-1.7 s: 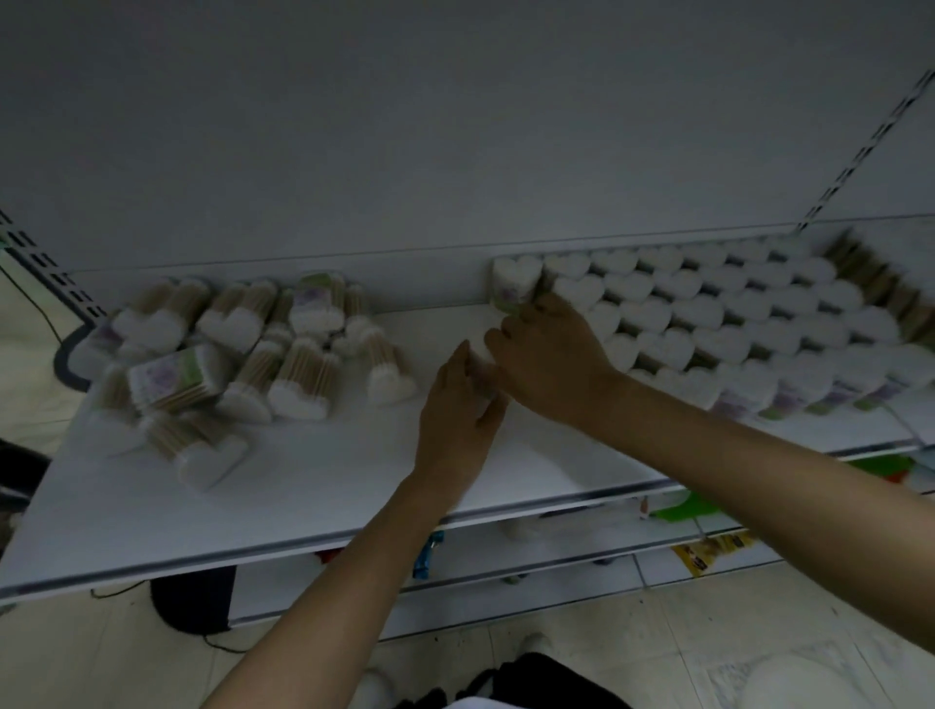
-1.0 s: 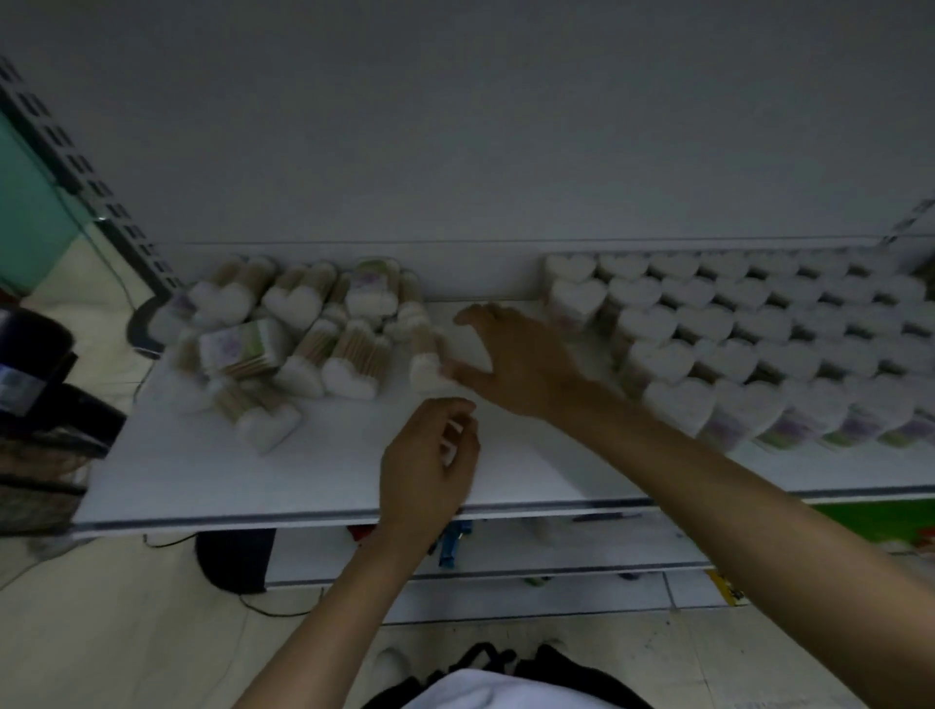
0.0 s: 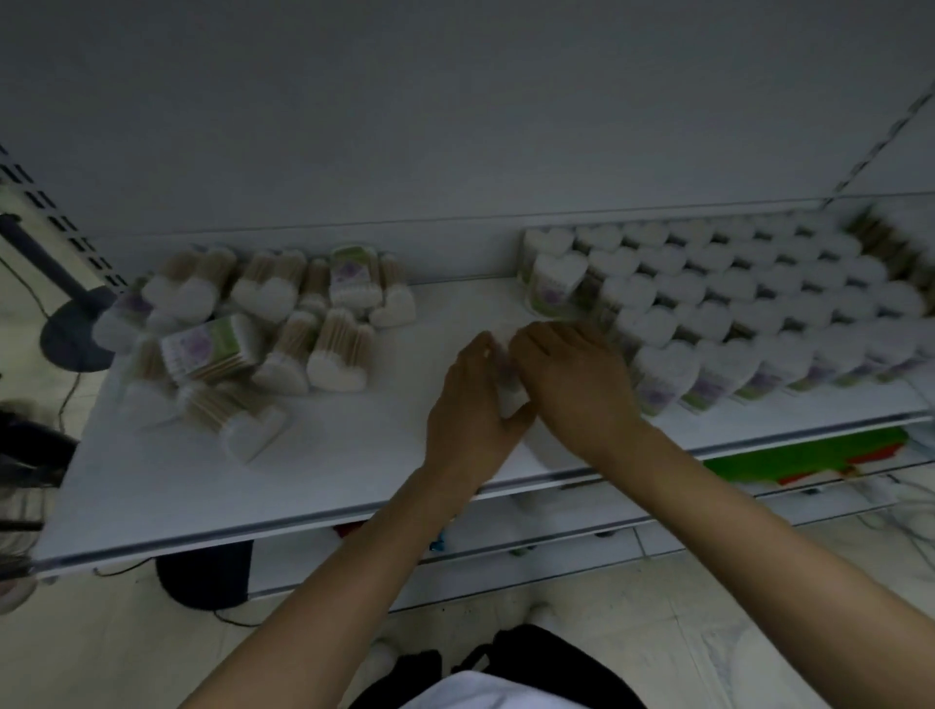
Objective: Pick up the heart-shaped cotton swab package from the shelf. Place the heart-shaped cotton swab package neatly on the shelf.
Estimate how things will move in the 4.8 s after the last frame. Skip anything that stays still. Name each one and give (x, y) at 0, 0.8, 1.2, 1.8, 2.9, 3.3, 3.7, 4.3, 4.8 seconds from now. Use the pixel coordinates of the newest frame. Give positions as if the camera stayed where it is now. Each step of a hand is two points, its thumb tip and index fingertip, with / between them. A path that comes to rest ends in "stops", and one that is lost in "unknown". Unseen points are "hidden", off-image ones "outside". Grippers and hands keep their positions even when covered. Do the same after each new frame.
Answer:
heart-shaped cotton swab package: (508, 374) (535, 329) (566, 301) stops
heart-shaped cotton swab package: (234, 418) (234, 418) (234, 418) (261, 448) (405, 425) (577, 368) (590, 337) (579, 343) (582, 335)
left hand: (541, 400)/(485, 329) (561, 366)/(520, 313) (314, 462)/(309, 439) (269, 489)/(189, 421) (431, 436)/(401, 401) (579, 386)/(564, 363) (610, 352)/(546, 298) (604, 378)/(543, 307) (506, 399)/(466, 344)
right hand: (534, 357)/(528, 366) (556, 317)/(560, 302) (326, 429)/(321, 403) (273, 401)/(257, 402) (423, 434)/(413, 391) (582, 409)/(579, 391) (591, 379)/(584, 380) (642, 380)/(639, 347) (545, 406)/(540, 375)

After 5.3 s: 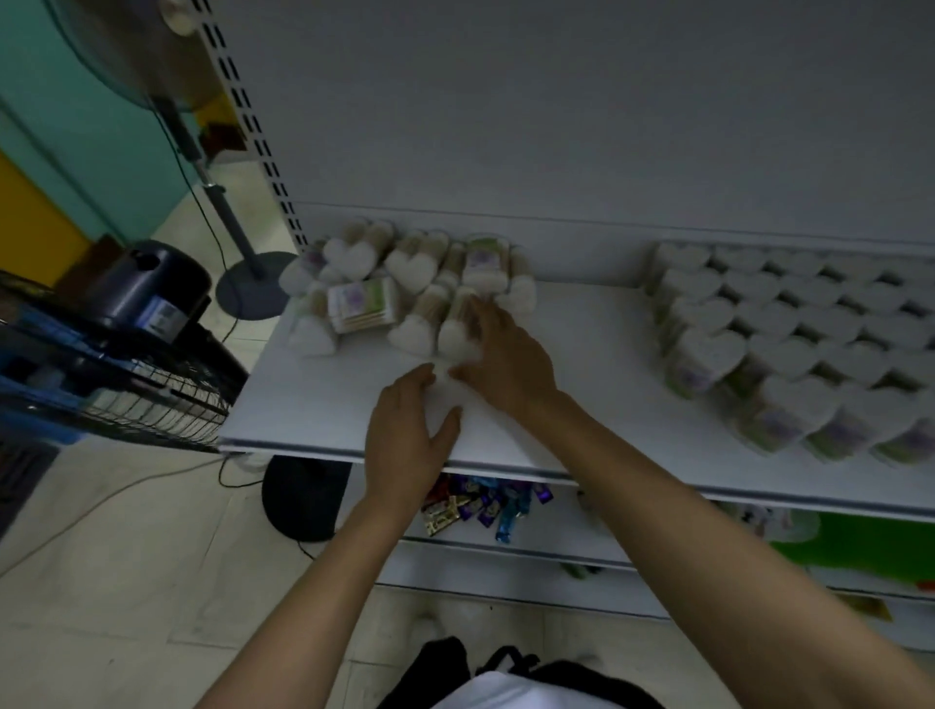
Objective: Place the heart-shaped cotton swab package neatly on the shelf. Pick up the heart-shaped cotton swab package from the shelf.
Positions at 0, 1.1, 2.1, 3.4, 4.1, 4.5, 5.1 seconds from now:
heart-shaped cotton swab package: (462, 326) (705, 411) (732, 395) (723, 390) stops
heart-shaped cotton swab package: (485, 265) (485, 265) (485, 265) (542, 371) (617, 267) (629, 256) (629, 256)
heart-shaped cotton swab package: (519, 284) (519, 284) (519, 284) (519, 284) (519, 284) (528, 279) (578, 342)
left hand: (458, 411)/(430, 370) (718, 454)/(698, 382) (729, 441)/(648, 346) (547, 401)/(529, 353) (540, 341)/(520, 297) (552, 294)/(532, 275) (569, 375)/(564, 320)
right hand: (445, 363)/(475, 293) (717, 437)/(729, 406) (727, 392)/(735, 350) (526, 365)/(549, 341) (617, 267)/(620, 231) (590, 342)/(599, 310) (591, 355)/(559, 296)

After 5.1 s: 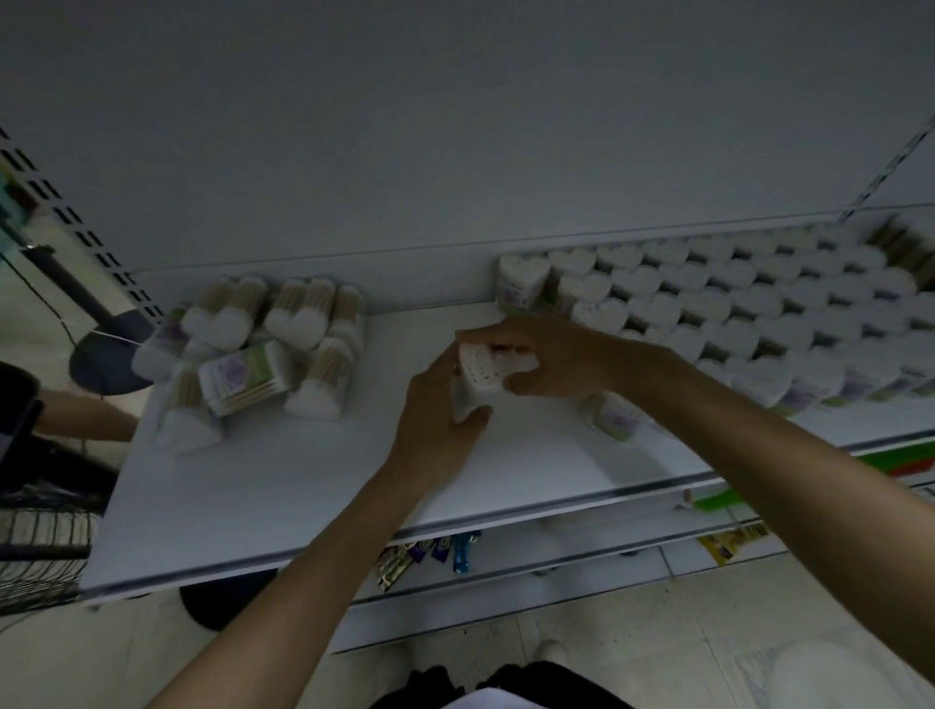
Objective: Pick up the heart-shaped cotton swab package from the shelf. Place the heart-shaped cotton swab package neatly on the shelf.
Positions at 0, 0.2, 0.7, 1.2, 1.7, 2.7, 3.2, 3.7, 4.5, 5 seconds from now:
heart-shaped cotton swab package: (489, 370) (483, 372) (524, 306) (528, 297) stops
heart-shaped cotton swab package: (323, 379) (323, 379) (323, 379) (323, 379) (315, 389) (499, 414) (530, 335) (540, 329) stops
heart-shaped cotton swab package: (247, 377) (247, 377) (247, 377) (247, 377) (247, 377) (247, 377) (247, 377) (247, 377) (328, 480) (453, 458)
left hand: (488, 405)/(471, 350) (507, 374)/(483, 360) (538, 350)/(498, 314) (482, 382)/(462, 351) (354, 468)/(314, 434) (522, 430)/(488, 404) (559, 371)/(521, 300) (292, 479)/(277, 445) (338, 500)/(326, 459) (475, 483)/(443, 422)
right hand: (505, 383)/(460, 329) (511, 380)/(500, 369) (531, 333)/(517, 304) (478, 371)/(465, 347) (321, 406)/(314, 339) (549, 433)/(538, 435) (570, 357)/(565, 362) (330, 429)/(327, 403) (294, 504)/(326, 446) (461, 463)/(471, 414)

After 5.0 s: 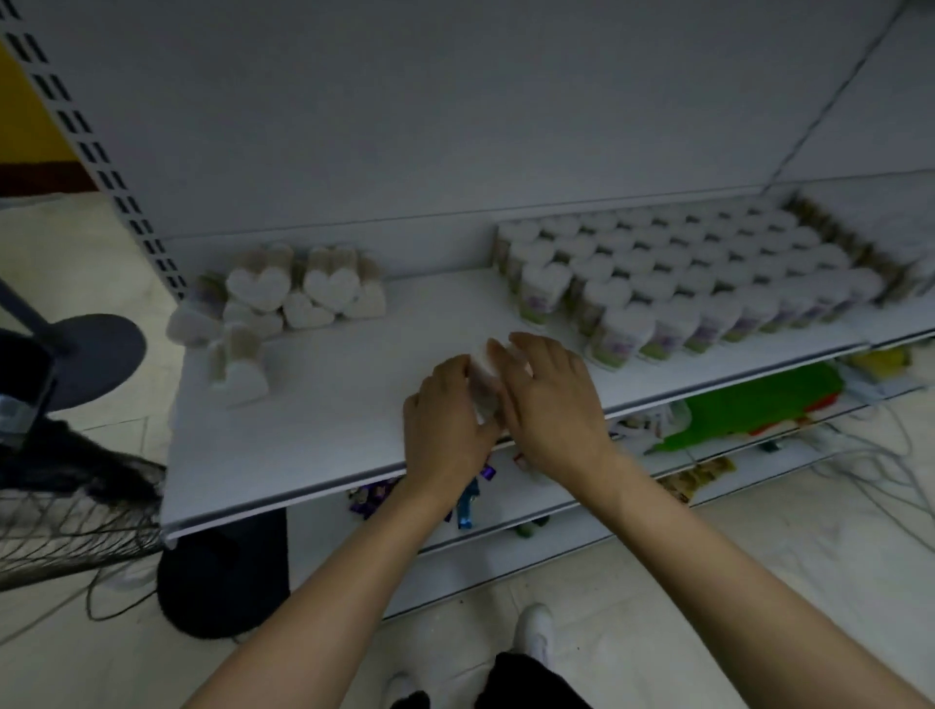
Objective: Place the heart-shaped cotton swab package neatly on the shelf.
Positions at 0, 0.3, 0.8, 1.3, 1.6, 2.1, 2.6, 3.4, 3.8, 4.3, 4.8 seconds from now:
heart-shaped cotton swab package: (486, 387) (538, 347) (556, 313) stops
heart-shaped cotton swab package: (238, 365) (238, 365) (238, 365) (238, 365) (238, 365) (238, 362) (315, 405) (554, 373) (579, 343) (590, 329) (578, 331)
left hand: (507, 406)/(473, 360) (546, 373)/(518, 339) (570, 337)/(521, 299) (584, 334)/(517, 292) (484, 359)/(429, 327) (290, 368)/(209, 352) (348, 415)/(280, 356) (571, 393)/(528, 361) (586, 375)/(544, 344) (547, 368)/(531, 335) (327, 392)/(306, 371)
right hand: (502, 381)/(501, 346) (559, 356)/(555, 343) (612, 323)/(604, 295) (608, 316)/(603, 291) (496, 354)/(483, 326) (343, 400)/(345, 380) (315, 387)/(320, 384) (547, 383)/(576, 361) (581, 360)/(600, 354) (562, 351)/(593, 374) (314, 312)/(312, 225)

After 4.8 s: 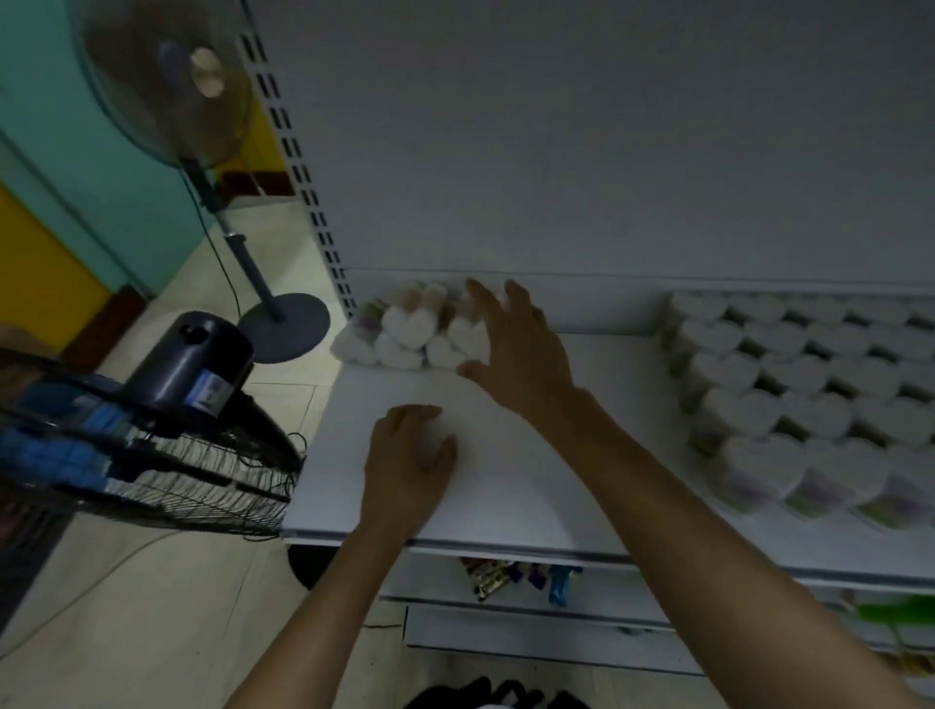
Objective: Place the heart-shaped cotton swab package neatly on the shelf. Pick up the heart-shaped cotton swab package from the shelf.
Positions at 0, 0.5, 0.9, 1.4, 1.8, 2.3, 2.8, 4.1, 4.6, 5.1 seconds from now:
heart-shaped cotton swab package: (470, 327) (506, 324) (590, 414) (637, 314) stops
heart-shaped cotton swab package: (511, 339) (511, 339) (511, 339) (511, 339) (511, 339) (527, 379) (623, 379) (650, 340) stops
heart-shaped cotton swab package: (413, 316) (413, 316) (413, 316) (413, 316) (413, 316) (413, 316) (413, 316) (420, 320) (582, 381) (645, 388)
left hand: (451, 440)/(436, 413) (487, 432)/(458, 381) (610, 438)/(581, 403) (563, 438)/(535, 403) (519, 447)/(495, 427) (557, 424)/(514, 357) (646, 404)/(604, 364) (440, 398)/(410, 343) (604, 404)/(554, 344) (647, 437)/(611, 376)
right hand: (457, 362)/(475, 277) (476, 351)/(508, 291) (625, 413)/(608, 387) (648, 353)/(626, 309) (547, 363)/(526, 306) (530, 368)/(536, 377) (694, 455)/(673, 430) (412, 337)/(409, 286) (584, 388)/(575, 342) (673, 457)/(672, 434)

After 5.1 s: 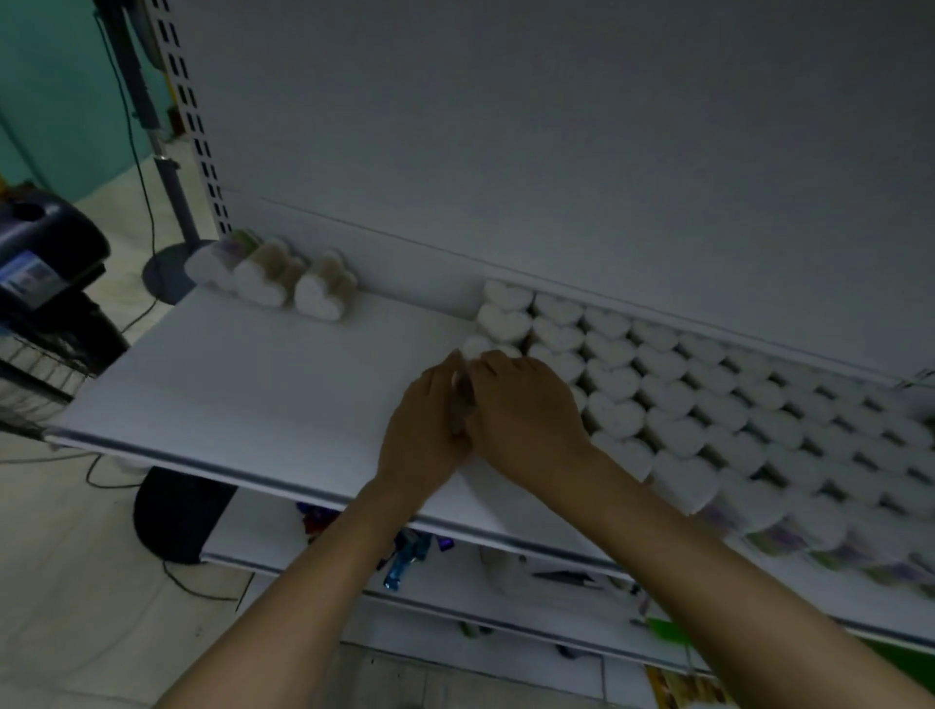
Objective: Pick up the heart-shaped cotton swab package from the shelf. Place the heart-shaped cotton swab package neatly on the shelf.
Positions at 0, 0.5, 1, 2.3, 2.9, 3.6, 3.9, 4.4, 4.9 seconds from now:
heart-shaped cotton swab package: (481, 363) (497, 350) stops
heart-shaped cotton swab package: (324, 288) (324, 288) (310, 283) (472, 395) (484, 390) stops
heart-shaped cotton swab package: (221, 260) (221, 260) (221, 260) (221, 260) (221, 260) (244, 301) (243, 314) (431, 450) (478, 437)
left hand: (473, 410)/(453, 346) (392, 376)/(385, 338) (271, 408)/(267, 371) (472, 420)/(467, 374) (199, 379)/(188, 338) (212, 375)/(177, 305) (259, 371)/(224, 278) (443, 501)/(442, 395) (467, 523)/(445, 400)
right hand: (483, 428)/(485, 404) (388, 341)/(391, 308) (290, 299)/(303, 254) (479, 416)/(478, 410) (245, 315)/(258, 251) (254, 317)/(237, 275) (190, 300)/(246, 303) (387, 469)/(450, 463) (470, 471)/(488, 425)

